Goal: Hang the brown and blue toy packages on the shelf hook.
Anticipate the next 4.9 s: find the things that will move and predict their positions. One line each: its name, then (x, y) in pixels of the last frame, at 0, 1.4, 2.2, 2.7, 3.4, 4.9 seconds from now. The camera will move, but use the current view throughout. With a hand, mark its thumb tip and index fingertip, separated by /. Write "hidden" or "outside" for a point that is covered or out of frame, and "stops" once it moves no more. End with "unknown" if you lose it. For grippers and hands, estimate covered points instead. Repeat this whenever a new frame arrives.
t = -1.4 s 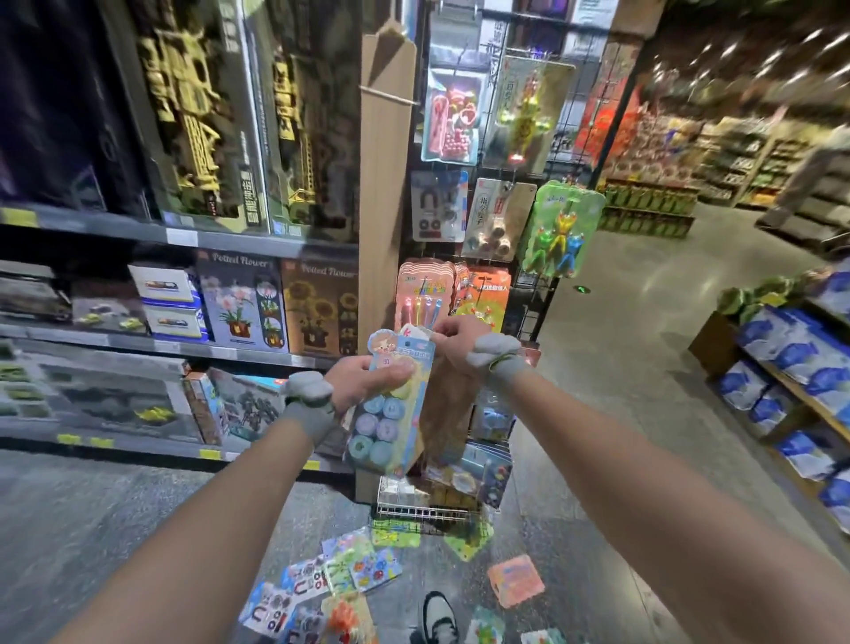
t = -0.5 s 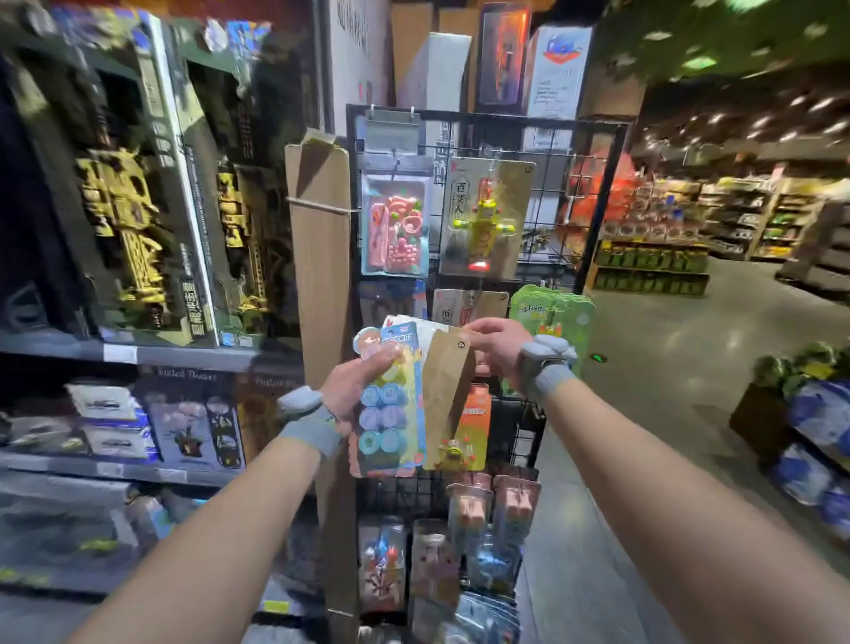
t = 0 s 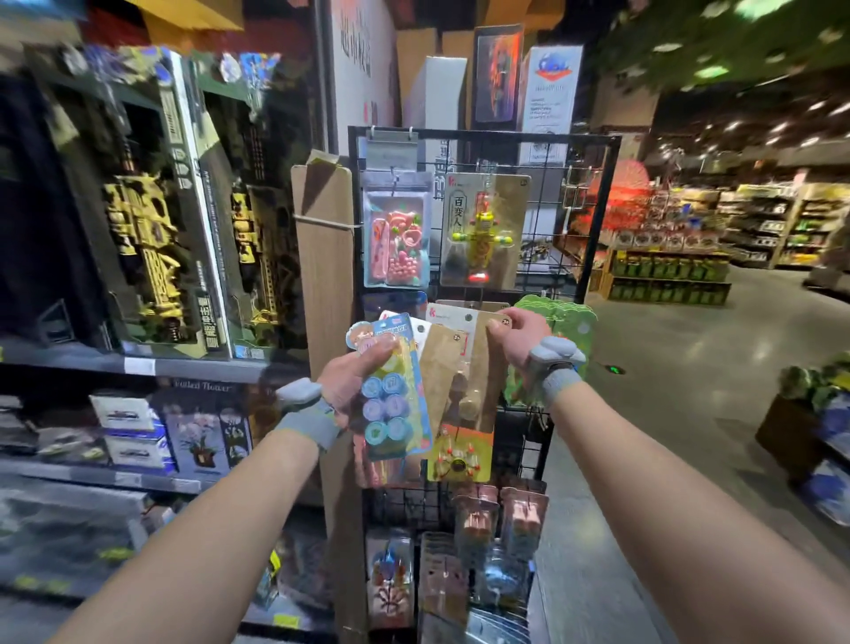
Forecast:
blue stamp toy package: (388, 389) (393, 376) (381, 389) (380, 413) (381, 409) (382, 403)
brown dice toy package: (475, 372) (475, 351) (470, 348) (463, 325) (463, 325) hidden
brown dice toy package: (434, 372) (441, 362) (434, 371) (427, 399) (452, 389) (467, 353)
left hand: (401, 345)/(400, 362) (412, 338)/(405, 352) (397, 351)/(395, 361) (392, 372)/(389, 380) (396, 367)/(393, 377) (399, 368)/(392, 381)
right hand: (490, 320)/(489, 317) (491, 308)/(500, 303) (506, 327)/(513, 327) (450, 334)/(450, 364) (469, 349)/(479, 342) (494, 321)/(511, 320)

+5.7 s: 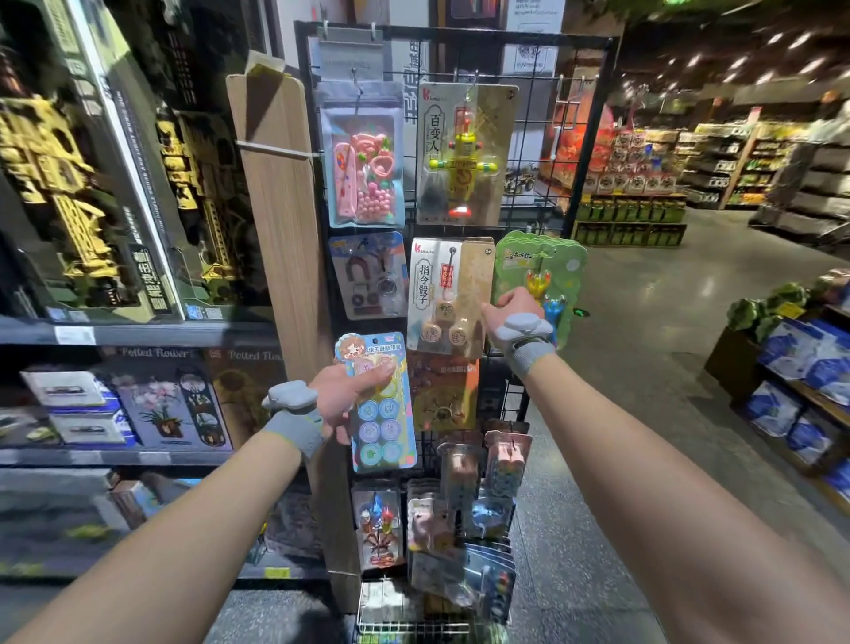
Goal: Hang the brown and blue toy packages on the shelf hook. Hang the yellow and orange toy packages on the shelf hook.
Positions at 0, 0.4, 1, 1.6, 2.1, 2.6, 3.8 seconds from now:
blue stamp toy package: (379, 402) (389, 461) (403, 500) (407, 483) (406, 469) (413, 451) (393, 484)
left hand: (399, 367)/(393, 376) (403, 438)/(405, 433) (421, 492)/(420, 484) (414, 482)/(410, 477) (412, 474)/(403, 471) (403, 459)/(388, 466) outside
right hand: (484, 304)/(497, 307) (449, 384)/(463, 390) (411, 470)/(427, 474) (409, 467)/(427, 465) (421, 485)/(425, 485) (411, 472)/(416, 467) outside

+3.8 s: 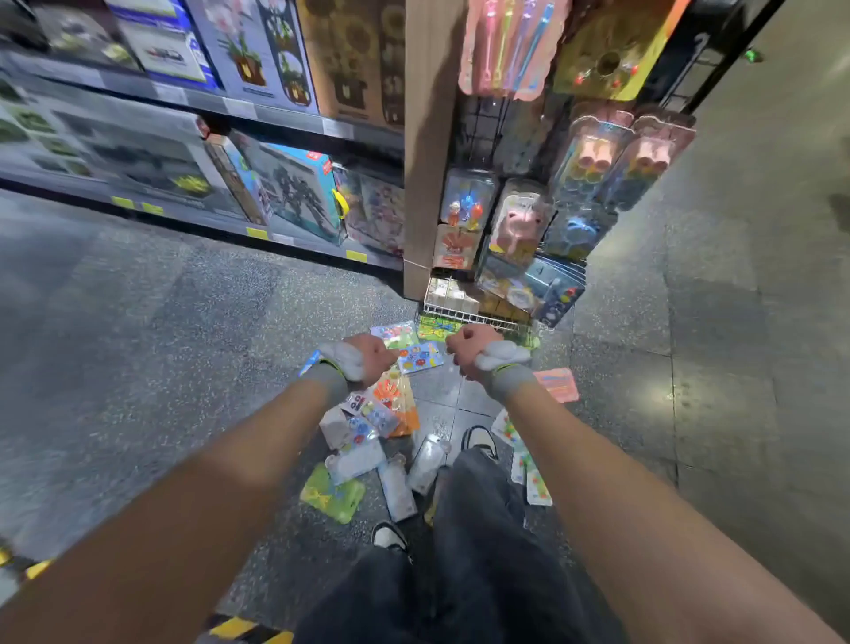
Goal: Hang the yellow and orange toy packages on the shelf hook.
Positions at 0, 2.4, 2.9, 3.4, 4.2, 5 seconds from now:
yellow sticky hand package: (402, 401) (402, 401) (397, 410) (401, 374) (395, 339) (404, 327)
orange sticky hand package: hidden (407, 419) (415, 416) (424, 374) (417, 329) (429, 313)
right hand: (449, 343)/(449, 358) (388, 391)/(403, 388) (401, 395)/(408, 389) (406, 356)/(409, 350) (400, 312)/(406, 312) (424, 291)/(427, 296)

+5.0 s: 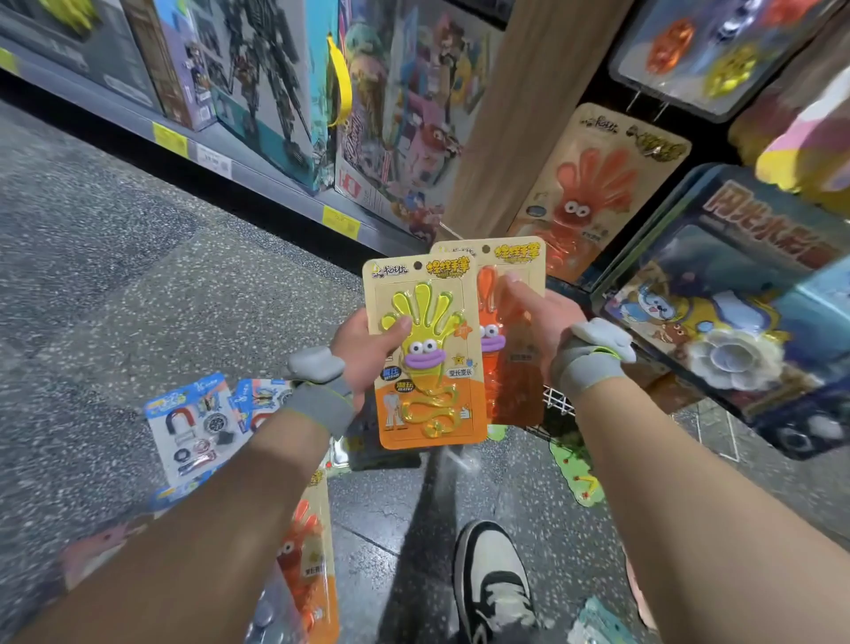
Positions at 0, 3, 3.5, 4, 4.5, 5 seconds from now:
yellow sticky hand package: (425, 352) (421, 325) (425, 330) (429, 333) (508, 313) (578, 266)
orange sticky hand package: (505, 332) (586, 212) (597, 202) stops
left hand: (415, 312)/(407, 309) (417, 286)/(410, 277) (417, 291)/(414, 285) (415, 288)/(411, 290) (465, 276)/(452, 320) (453, 285)/(452, 322)
right hand: (504, 271)/(499, 293) (603, 218)/(613, 265) (517, 270)/(511, 301) (437, 288)/(446, 279) (548, 252)/(549, 247) (628, 212)/(630, 203)

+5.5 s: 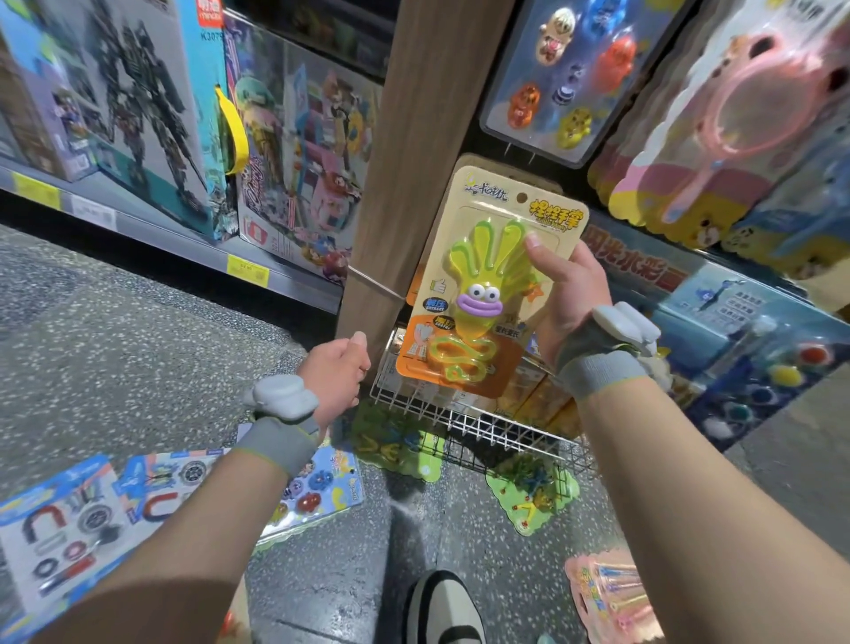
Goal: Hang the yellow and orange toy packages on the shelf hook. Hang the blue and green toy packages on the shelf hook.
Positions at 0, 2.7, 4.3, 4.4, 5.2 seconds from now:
yellow sticky hand package: (487, 285) (481, 250) stops
blue ladybug toy package: (313, 486) (300, 498) (277, 370) (280, 358) outside
green climbing figures package: (286, 534) (287, 535) (281, 419) (285, 410) (152, 144)
left hand: (361, 330)/(363, 367) (275, 486)/(222, 500) (232, 369)/(244, 386) (226, 355)/(245, 378) (3, 152)/(197, 220)
right hand: (521, 238)/(526, 227) (317, 500)/(318, 458) (339, 317)/(356, 327) (344, 295)/(365, 312) (372, 176)/(388, 210)

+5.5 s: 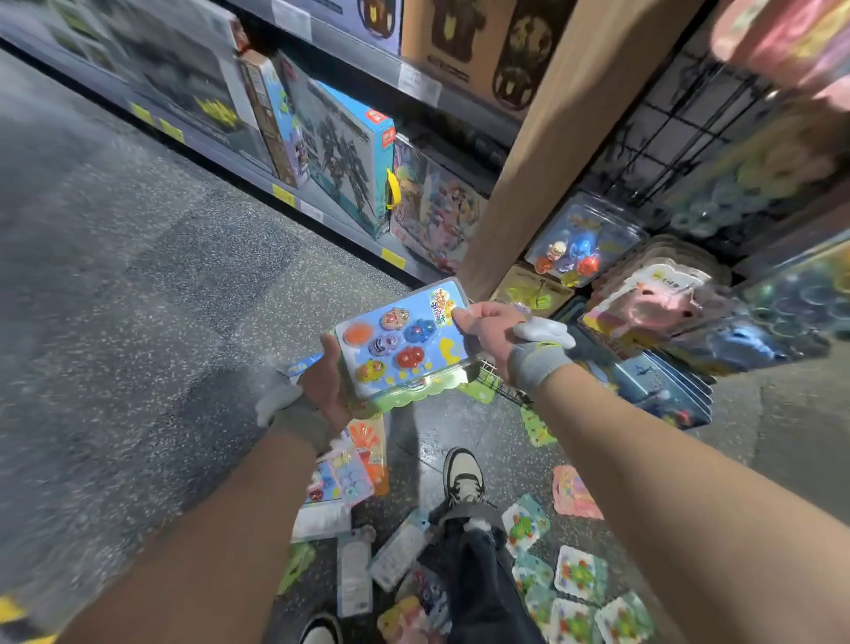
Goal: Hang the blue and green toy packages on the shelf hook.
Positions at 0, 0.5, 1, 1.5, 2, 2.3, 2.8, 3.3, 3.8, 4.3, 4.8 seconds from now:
blue ladybug toy package: (404, 340) (513, 292) (583, 299) (588, 255) (580, 251) (583, 248) (592, 240) (629, 226) (725, 251) outside outside
green climbing figures package: (405, 388) (393, 339) (421, 315) (404, 316) (413, 297) (426, 299) (433, 299) (436, 293) (555, 223) outside hidden
left hand: (341, 321)/(391, 344) (345, 297)/(351, 338) (360, 235)/(365, 327) (343, 241)/(341, 302) (347, 229)/(360, 287) (365, 239)/(369, 278) (366, 236)/(365, 279) (357, 224)/(364, 283) (422, 120)/(432, 199) outside unknown
right hand: (454, 315)/(465, 328) (545, 265)/(557, 277) (614, 262)/(617, 274) (623, 254)/(601, 239) (604, 252)/(590, 251) (613, 263)/(583, 249) (620, 240)/(594, 235) (630, 233)/(620, 227) (696, 208)/(670, 258) outside unknown

